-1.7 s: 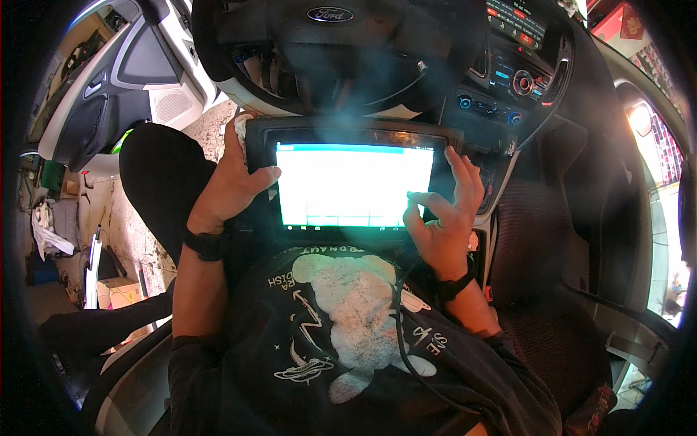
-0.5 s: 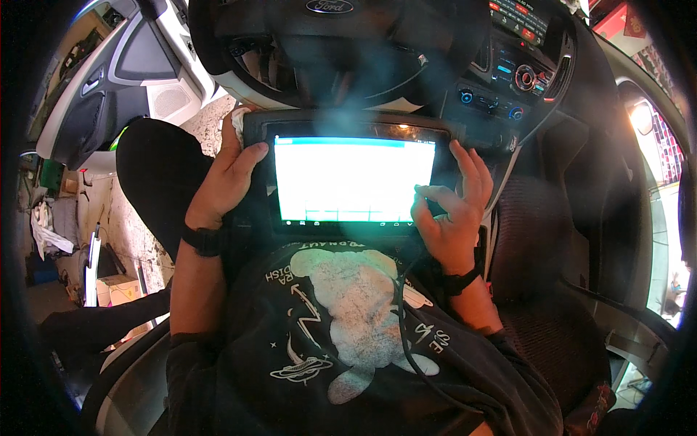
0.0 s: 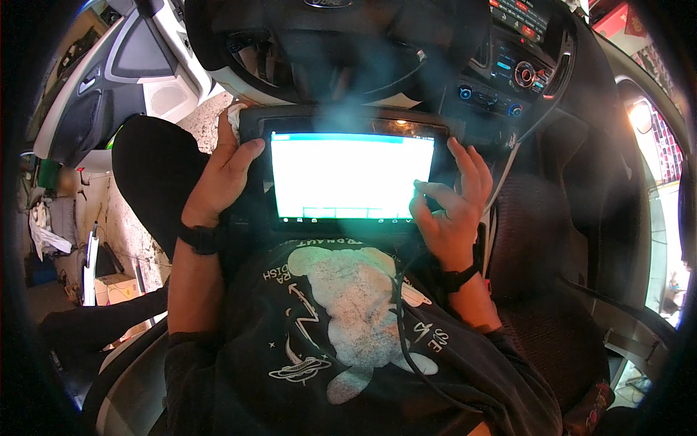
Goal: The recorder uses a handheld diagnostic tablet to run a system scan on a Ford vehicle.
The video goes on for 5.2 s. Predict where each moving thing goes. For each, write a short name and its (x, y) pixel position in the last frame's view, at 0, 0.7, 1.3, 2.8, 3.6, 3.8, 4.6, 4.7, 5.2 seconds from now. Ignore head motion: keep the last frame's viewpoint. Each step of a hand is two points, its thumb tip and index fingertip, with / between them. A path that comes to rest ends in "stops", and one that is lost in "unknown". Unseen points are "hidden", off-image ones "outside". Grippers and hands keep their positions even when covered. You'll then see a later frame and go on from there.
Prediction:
crumpled white tissue: (235, 114) (234, 113) (234, 114) (240, 115) (238, 120) (238, 122) (237, 129) stops
left hand: (256, 139)/(250, 101) (255, 139)/(248, 101) (256, 138)/(249, 101) (273, 151)/(253, 103) (281, 182)/(247, 105) (282, 194)/(243, 110) (286, 197)/(244, 115) stops
right hand: (424, 195)/(423, 191) (407, 199)/(406, 192) (402, 208)/(396, 203) (382, 201)/(378, 189) (388, 208)/(382, 196) (394, 211)/(390, 197) (428, 201)/(426, 189) stops

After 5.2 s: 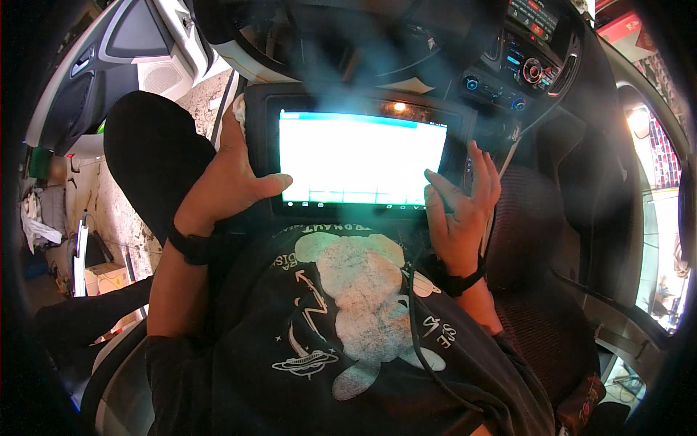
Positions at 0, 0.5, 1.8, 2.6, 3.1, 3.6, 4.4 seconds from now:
left hand: (288, 180)/(245, 96) (288, 178)/(246, 96) (287, 174)/(253, 95) (286, 150)/(252, 98) (276, 147)/(252, 102) (274, 145)/(252, 107) (255, 116)/(282, 126)
right hand: (432, 191)/(431, 178) (431, 187)/(431, 175) (390, 204)/(383, 192) (423, 184)/(421, 171) (430, 181)/(428, 168) (435, 181)/(432, 166) (448, 174)/(444, 152)

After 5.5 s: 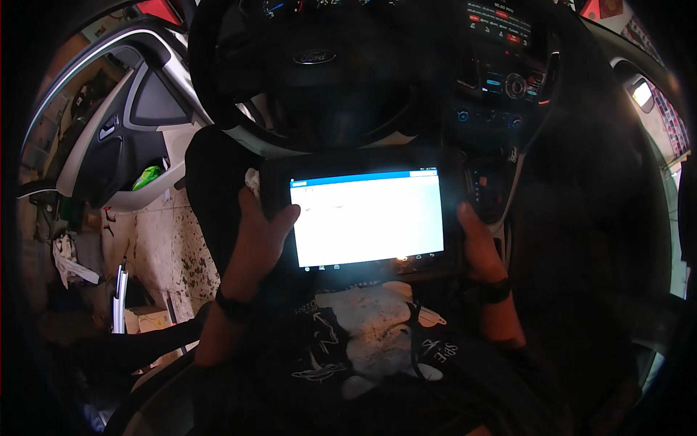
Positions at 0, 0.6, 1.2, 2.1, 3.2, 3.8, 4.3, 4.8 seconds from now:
crumpled white tissue: (253, 180) hidden hidden hidden (257, 209) hidden hidden hidden
left hand: (289, 204)/(271, 185) (321, 233)/(342, 215) (321, 239)/(331, 224) outside (270, 204)/(269, 176) (258, 190)/(261, 173) (249, 189)/(252, 163) (239, 181)/(262, 180)
right hand: (463, 203)/(440, 204) (454, 205)/(446, 202) (449, 208)/(441, 205) (450, 210)/(443, 203) (438, 248)/(460, 185) (429, 249)/(456, 185) (453, 207)/(427, 203) (451, 208)/(423, 206)

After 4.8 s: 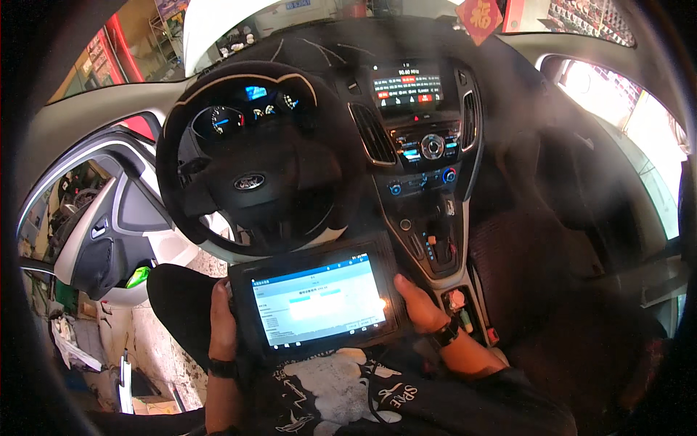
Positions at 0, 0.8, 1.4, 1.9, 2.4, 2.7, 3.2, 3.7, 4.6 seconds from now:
left hand: (217, 284)/(236, 281) (239, 286)/(258, 283) (244, 284)/(264, 286) (244, 284)/(264, 285) (239, 285)/(259, 284) stops

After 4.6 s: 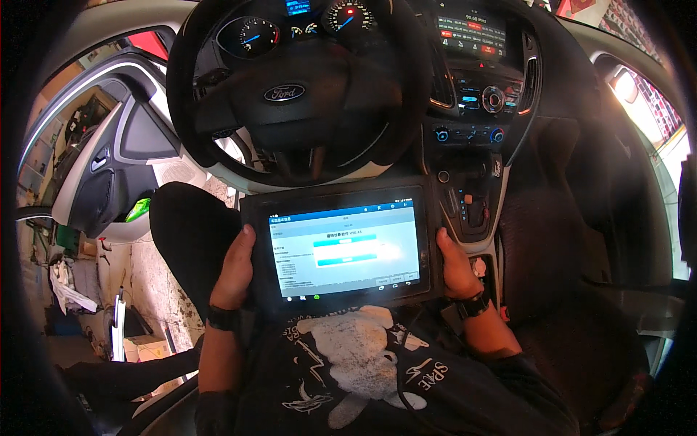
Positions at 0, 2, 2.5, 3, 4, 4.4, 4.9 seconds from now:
left hand: (247, 224)/(272, 225) (378, 430)/(441, 413) (238, 199)/(246, 178) (250, 207)/(253, 196) (245, 213)/(238, 195) (262, 218)/(258, 199) (246, 211)/(251, 193)

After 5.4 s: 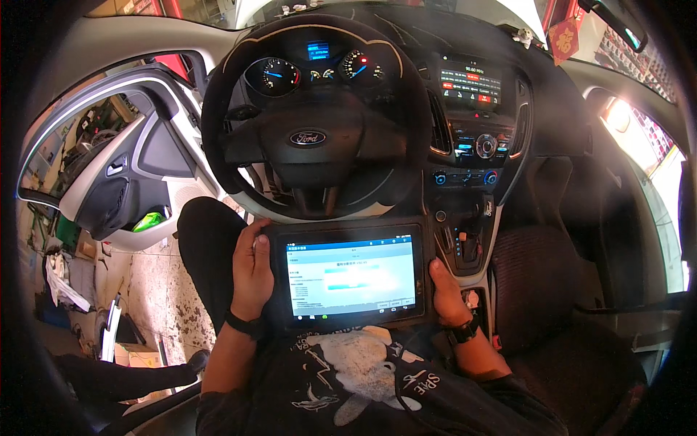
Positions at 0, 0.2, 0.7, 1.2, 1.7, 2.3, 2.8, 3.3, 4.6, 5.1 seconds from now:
left hand: (262, 236)/(269, 224) (264, 235)/(267, 220) (264, 236)/(265, 221) (263, 236)/(266, 222) (262, 237)/(268, 225) (260, 237)/(266, 225) (261, 241)/(268, 224) (281, 263)/(292, 261) (267, 254)/(277, 243) (263, 246)/(261, 217)
right hand: (435, 260)/(417, 257) (434, 260)/(419, 258) (434, 260)/(423, 259) (432, 263)/(427, 258) (434, 263)/(422, 262) (435, 263)/(426, 259) (435, 263)/(426, 256) (437, 261)/(426, 255) (391, 301)/(381, 289) (410, 281)/(412, 254)

